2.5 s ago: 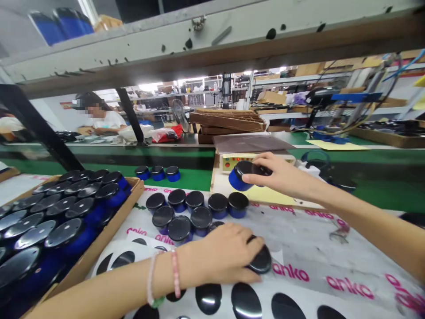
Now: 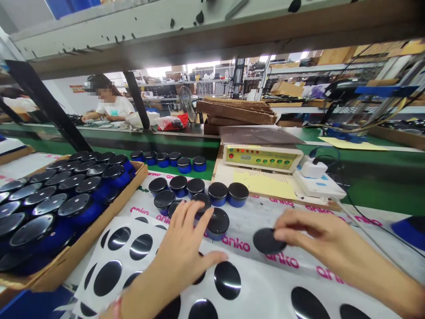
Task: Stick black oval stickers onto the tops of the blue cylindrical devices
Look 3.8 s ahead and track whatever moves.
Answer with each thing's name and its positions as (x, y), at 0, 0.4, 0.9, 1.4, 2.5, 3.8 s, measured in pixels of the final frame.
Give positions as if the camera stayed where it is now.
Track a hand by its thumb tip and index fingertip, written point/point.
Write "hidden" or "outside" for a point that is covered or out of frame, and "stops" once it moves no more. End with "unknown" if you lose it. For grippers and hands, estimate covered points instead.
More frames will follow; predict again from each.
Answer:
blue cylindrical device with black top: (216, 223) (236, 242) (236, 240) (236, 240) (230, 223) (231, 224)
black oval sticker: (269, 240) (245, 228) (238, 237) (238, 236) (231, 222) (232, 225)
black oval sticker: (309, 305) (309, 305) (309, 305) (309, 305) (301, 283) (238, 191)
left hand: (224, 260)/(213, 216) (243, 262)/(237, 222) (241, 262)/(239, 225) (241, 260)/(239, 226) (233, 235)/(236, 209) (231, 238)/(232, 206)
right hand: (269, 236)/(271, 241) (248, 216)/(254, 227) (244, 220)/(252, 235) (244, 224)/(251, 236) (291, 256)/(303, 259) (240, 181)/(247, 189)

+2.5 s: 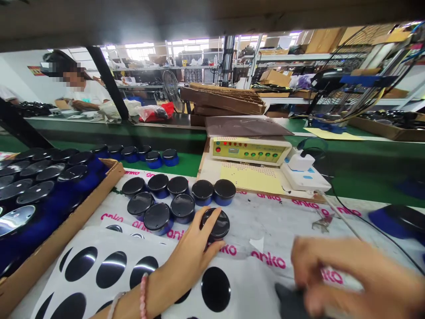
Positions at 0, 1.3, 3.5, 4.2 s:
blue cylindrical device with black top: (214, 226) (216, 226) (226, 232) (226, 232)
black oval sticker: (216, 223) (218, 226) (227, 229) (227, 229)
black oval sticker: (291, 301) (224, 187) hidden (237, 200)
left hand: (218, 239)/(221, 209) (216, 240)/(218, 206) (192, 225)/(179, 195) (196, 234)/(179, 190)
right hand: (280, 270)/(294, 270) (227, 178)/(234, 185) unknown

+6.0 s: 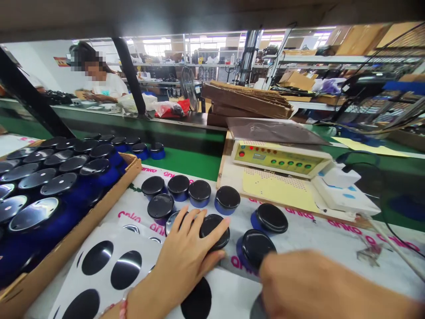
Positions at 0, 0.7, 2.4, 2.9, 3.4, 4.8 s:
black oval sticker: (259, 307) (229, 197) stops
black oval sticker: hidden hidden hidden hidden (253, 241) (181, 225)
left hand: (221, 249)/(227, 219) (229, 210)/(219, 171) (234, 208)/(238, 186) outside (184, 243)/(168, 213) (182, 245)/(167, 210)
right hand: (264, 306)/outside (231, 183)/(236, 190) unknown

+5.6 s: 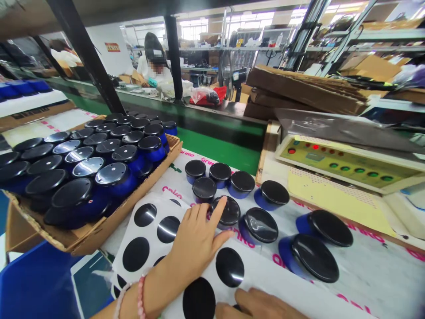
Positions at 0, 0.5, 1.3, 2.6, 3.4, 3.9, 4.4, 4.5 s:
left hand: (228, 229)/(226, 197) (229, 209)/(225, 184) (243, 196)/(239, 173) (244, 197)/(239, 173) (203, 238)/(199, 239) (205, 240)/(201, 241) (196, 222)/(195, 217) (201, 223)/(198, 220)

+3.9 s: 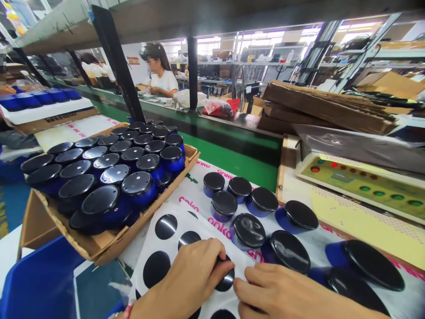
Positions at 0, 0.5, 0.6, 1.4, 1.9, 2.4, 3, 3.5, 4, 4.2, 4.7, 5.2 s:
black oval sticker: hidden (288, 263) (279, 260) (225, 205) (219, 213) (219, 212) (220, 212) (220, 212) (222, 206) stops
black oval sticker: hidden hidden hidden hidden hidden hidden hidden hidden outside outside (254, 183) (242, 186)
left hand: (227, 262)/(223, 263) (219, 241)/(217, 235) (225, 243)/(222, 239) (227, 225)/(219, 202) (223, 227)/(216, 204) (224, 226)/(216, 203) (223, 227)/(217, 204) (223, 226)/(217, 204) (224, 224)/(232, 203) (220, 222)/(238, 210) (242, 200)/(235, 165) (245, 201)/(238, 164)

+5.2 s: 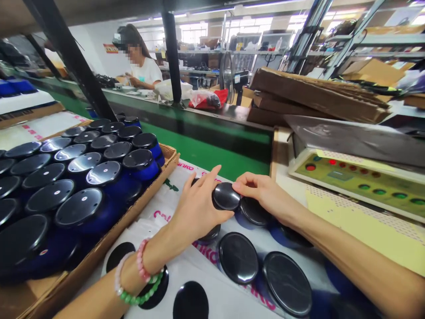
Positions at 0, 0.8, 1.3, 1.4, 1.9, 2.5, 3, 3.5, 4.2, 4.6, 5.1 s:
black oval sticker: (191, 302) (191, 302) (191, 302) (191, 302) (191, 302) (191, 302) (191, 302) (185, 312) (230, 205) (200, 171) (200, 192)
left hand: (231, 213)/(222, 168) (230, 211)/(224, 170) (232, 210)/(227, 180) (232, 211)/(226, 180) (198, 209)/(206, 182) (172, 237)/(176, 232) (170, 236)/(174, 234) (171, 239)/(178, 236) (182, 211)/(182, 187) (198, 203)/(198, 177) (197, 203)/(198, 180)
right hand: (232, 184)/(238, 191) (232, 185)/(240, 192) (228, 187)/(242, 195) (228, 186)/(240, 195) (219, 302)/(211, 298) outside outside outside (237, 206)/(229, 204) (199, 166)/(207, 174) (200, 180)/(206, 186)

